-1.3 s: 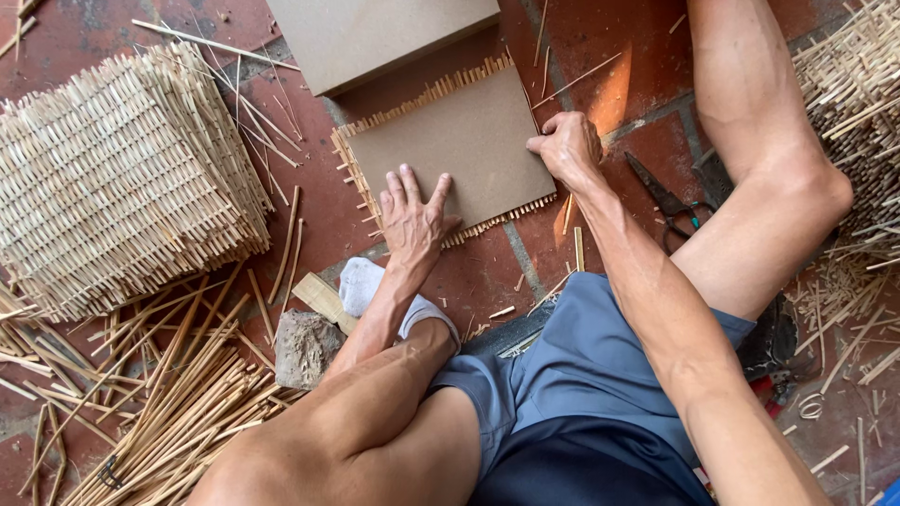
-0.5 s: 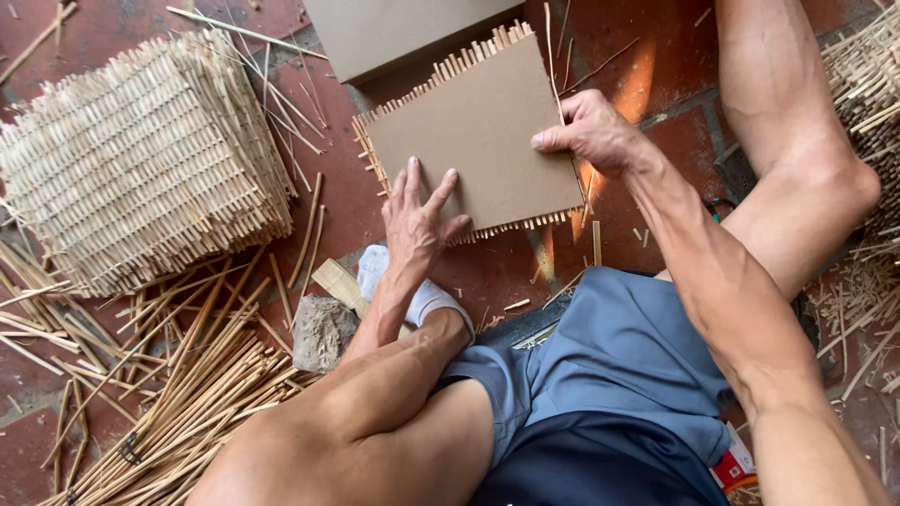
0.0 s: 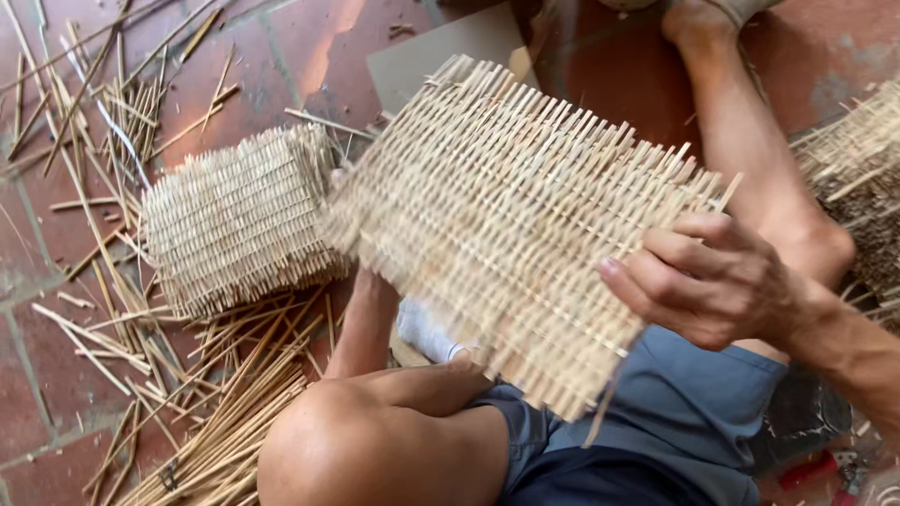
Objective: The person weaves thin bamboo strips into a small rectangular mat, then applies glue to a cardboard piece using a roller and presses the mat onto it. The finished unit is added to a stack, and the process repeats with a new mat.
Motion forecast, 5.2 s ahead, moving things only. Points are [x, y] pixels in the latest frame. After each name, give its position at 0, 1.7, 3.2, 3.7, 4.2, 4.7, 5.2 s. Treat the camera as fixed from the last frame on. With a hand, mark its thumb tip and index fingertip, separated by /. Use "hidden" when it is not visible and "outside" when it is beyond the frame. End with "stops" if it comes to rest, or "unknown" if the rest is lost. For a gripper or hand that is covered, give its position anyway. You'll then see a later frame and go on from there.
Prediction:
woven bamboo mat with cardboard backing: [517, 232] outside outside outside outside outside outside
left hand: [417, 200]/[421, 177] outside outside outside outside outside unknown
right hand: [614, 287]/[595, 266] outside outside outside outside outside [766, 272]/[772, 268]

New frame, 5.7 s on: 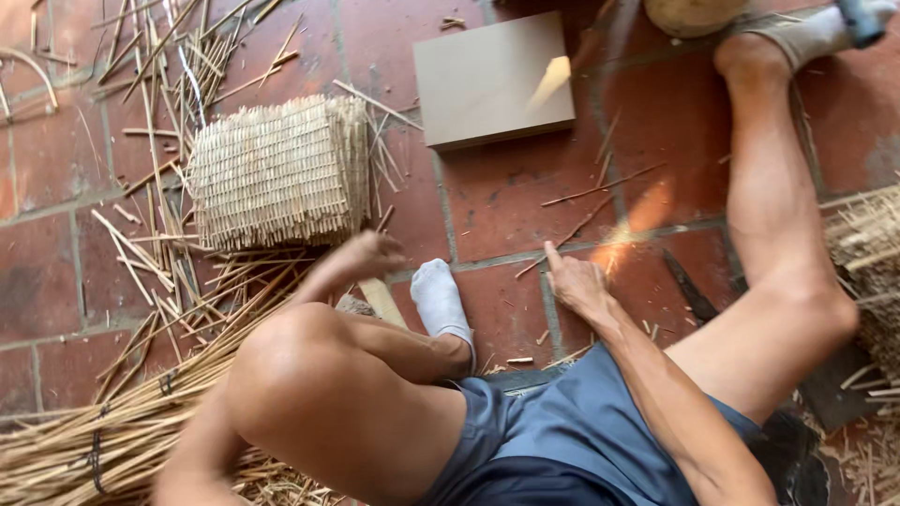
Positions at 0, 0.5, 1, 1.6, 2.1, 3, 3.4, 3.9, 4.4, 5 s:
woven bamboo mat: [270, 174] [270, 174] [291, 172] [231, 155] [440, 125] [511, 228] [515, 228] [516, 235] stops
short flat bamboo stick: [604, 325] [604, 325] [604, 325] [604, 325] [604, 325] [604, 325] [591, 315] [576, 304] [582, 302] [552, 305]
left hand: [405, 259]/[406, 252] [392, 256]/[393, 262] [211, 190]/[227, 199] [187, 161]/[188, 160] [309, 145]/[314, 140] [420, 263]/[449, 250] [526, 253]/[536, 225] [547, 257]/[561, 226] [567, 260]/[582, 227] [552, 255]/[565, 221]
right hand: [546, 275]/[548, 237] [573, 264]/[580, 265] [607, 261]/[605, 249] [616, 247]/[620, 243] [602, 207]/[592, 208] [647, 271]/[650, 269] [607, 323]/[615, 322] [572, 316]/[576, 326] [581, 318]/[593, 335] [558, 325]/[567, 339]

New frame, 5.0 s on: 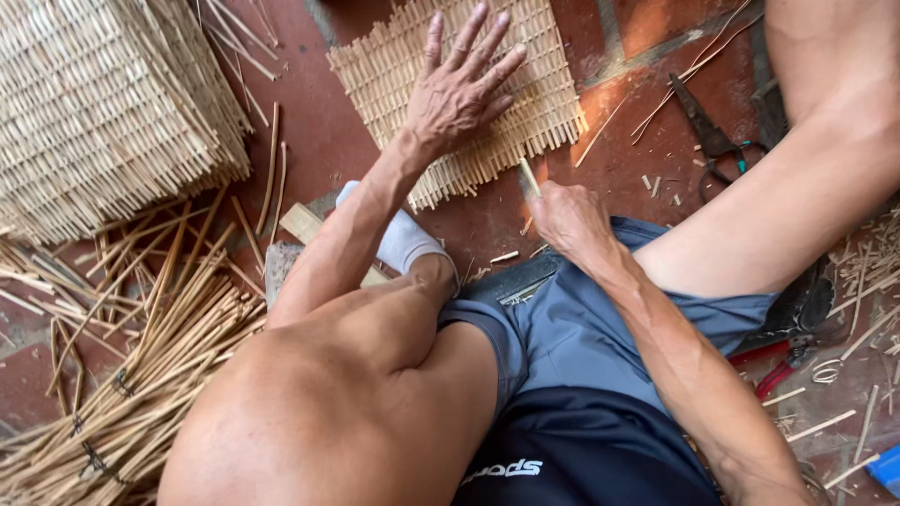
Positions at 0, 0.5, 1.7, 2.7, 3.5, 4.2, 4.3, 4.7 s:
woven bamboo mat: [458, 91] [466, 95] [476, 91] [490, 93] [488, 94] [489, 93] [485, 93] [481, 95]
short flat bamboo stick: [532, 180] [520, 176] [490, 197] [462, 199] [461, 191] [454, 215] [472, 208] [477, 193]
left hand: [517, 104]/[526, 48] [513, 114]/[523, 60] [493, 112]/[491, 51] [498, 111]/[497, 51] [497, 111]/[495, 53] [498, 114]/[493, 57] [498, 116]/[492, 56] [494, 121]/[491, 60]
right hand: [539, 192]/[550, 203] [525, 187]/[538, 196] [500, 206]/[513, 217] [482, 211]/[496, 223] [477, 210]/[490, 220] [473, 223]/[489, 231] [487, 221]/[501, 231] [490, 204]/[503, 219]

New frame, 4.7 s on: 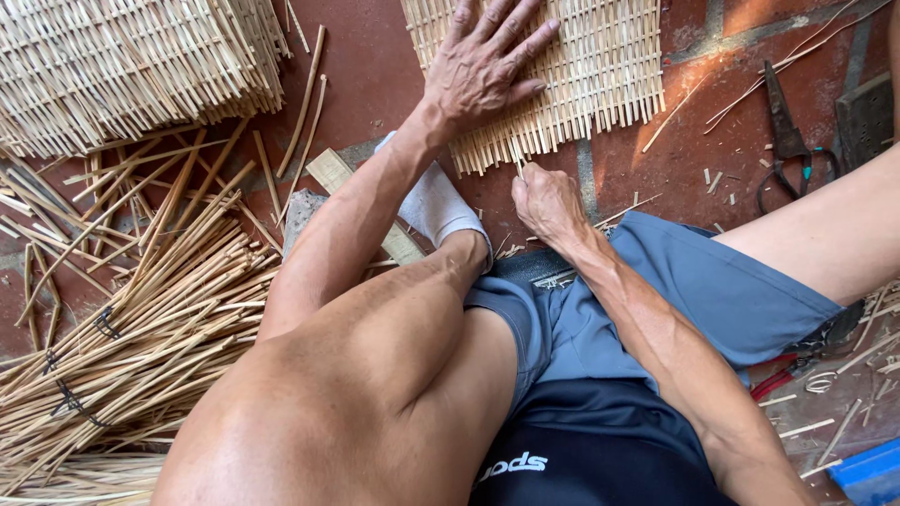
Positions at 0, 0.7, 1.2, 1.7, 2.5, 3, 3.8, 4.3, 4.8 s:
woven bamboo mat: [534, 56] [525, 45] [516, 58] [515, 75] [524, 81] [535, 80] [550, 79] [565, 76] [571, 75]
short flat bamboo stick: [519, 164] [568, 170] outside outside outside outside outside outside outside
left hand: [545, 87]/[554, 17] [541, 108]/[551, 25] [615, 123]/[634, 33] [627, 137]/[647, 52] [618, 181]/[645, 103] [620, 153]/[641, 73] [613, 131]/[612, 44] [609, 137]/[610, 49] [610, 140]/[611, 54]
right hand: [521, 178]/[532, 195] [562, 179]/[561, 161] outside outside outside outside outside outside outside

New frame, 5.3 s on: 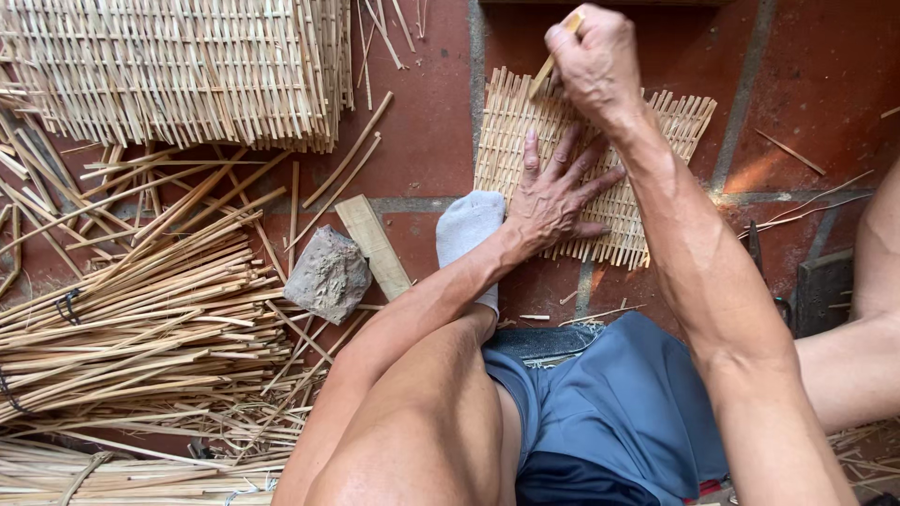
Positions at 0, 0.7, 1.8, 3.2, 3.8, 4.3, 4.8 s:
woven bamboo mat: [588, 169] [570, 167] [566, 169] [580, 176] stops
short flat bamboo stick: [554, 59] [711, 73] [655, 68] [752, 188] stops
left hand: [608, 235]/[625, 167] [627, 251]/[653, 174] [621, 249]/[647, 176] [431, 169]/[445, 140] [430, 183]/[441, 157] [427, 200]/[439, 171] [433, 191]/[444, 163]
right hand: [565, 16]/[563, 50] [719, 39]/[711, 71] [658, 39]/[656, 70] [838, 120]/[868, 92] outside unknown

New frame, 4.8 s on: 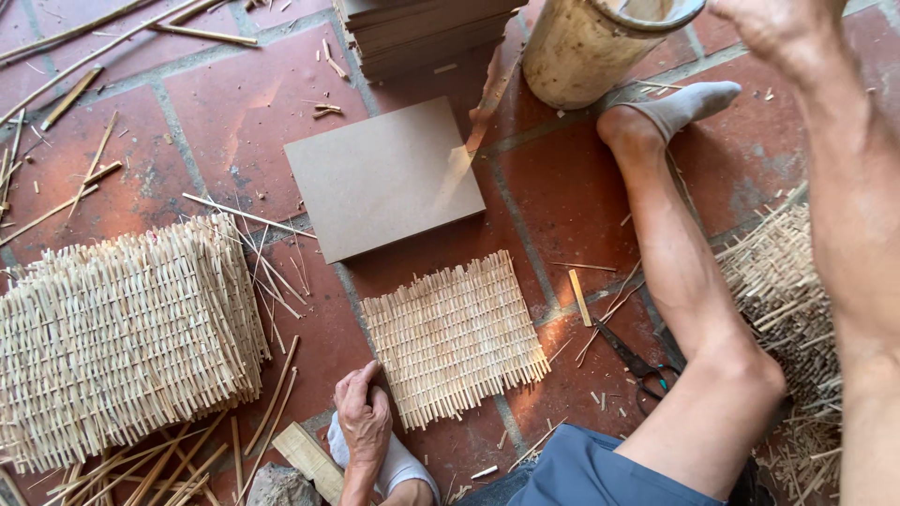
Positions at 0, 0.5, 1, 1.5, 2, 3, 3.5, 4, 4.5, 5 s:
glue roller with black handle: [690, 27] [687, 21] [674, 26] [687, 14] [690, 21] [502, 149] [401, 144] [452, 147] [528, 142] [497, 157]
left hand: [371, 391]/[372, 365] [370, 381]/[370, 356] [367, 385]/[369, 359] [370, 383]/[372, 356] [372, 384]/[374, 358] [389, 386]/[387, 360] stops
right hand: [726, 16]/[726, 4] [734, 50]/[721, 56] [717, 62]/[697, 74] [709, 66]/[721, 48] [705, 80]/[721, 52] [545, 173]/[543, 158] [443, 154]/[432, 132] [486, 150]/[476, 135] [568, 144]/[561, 123] [538, 163]/[533, 142]

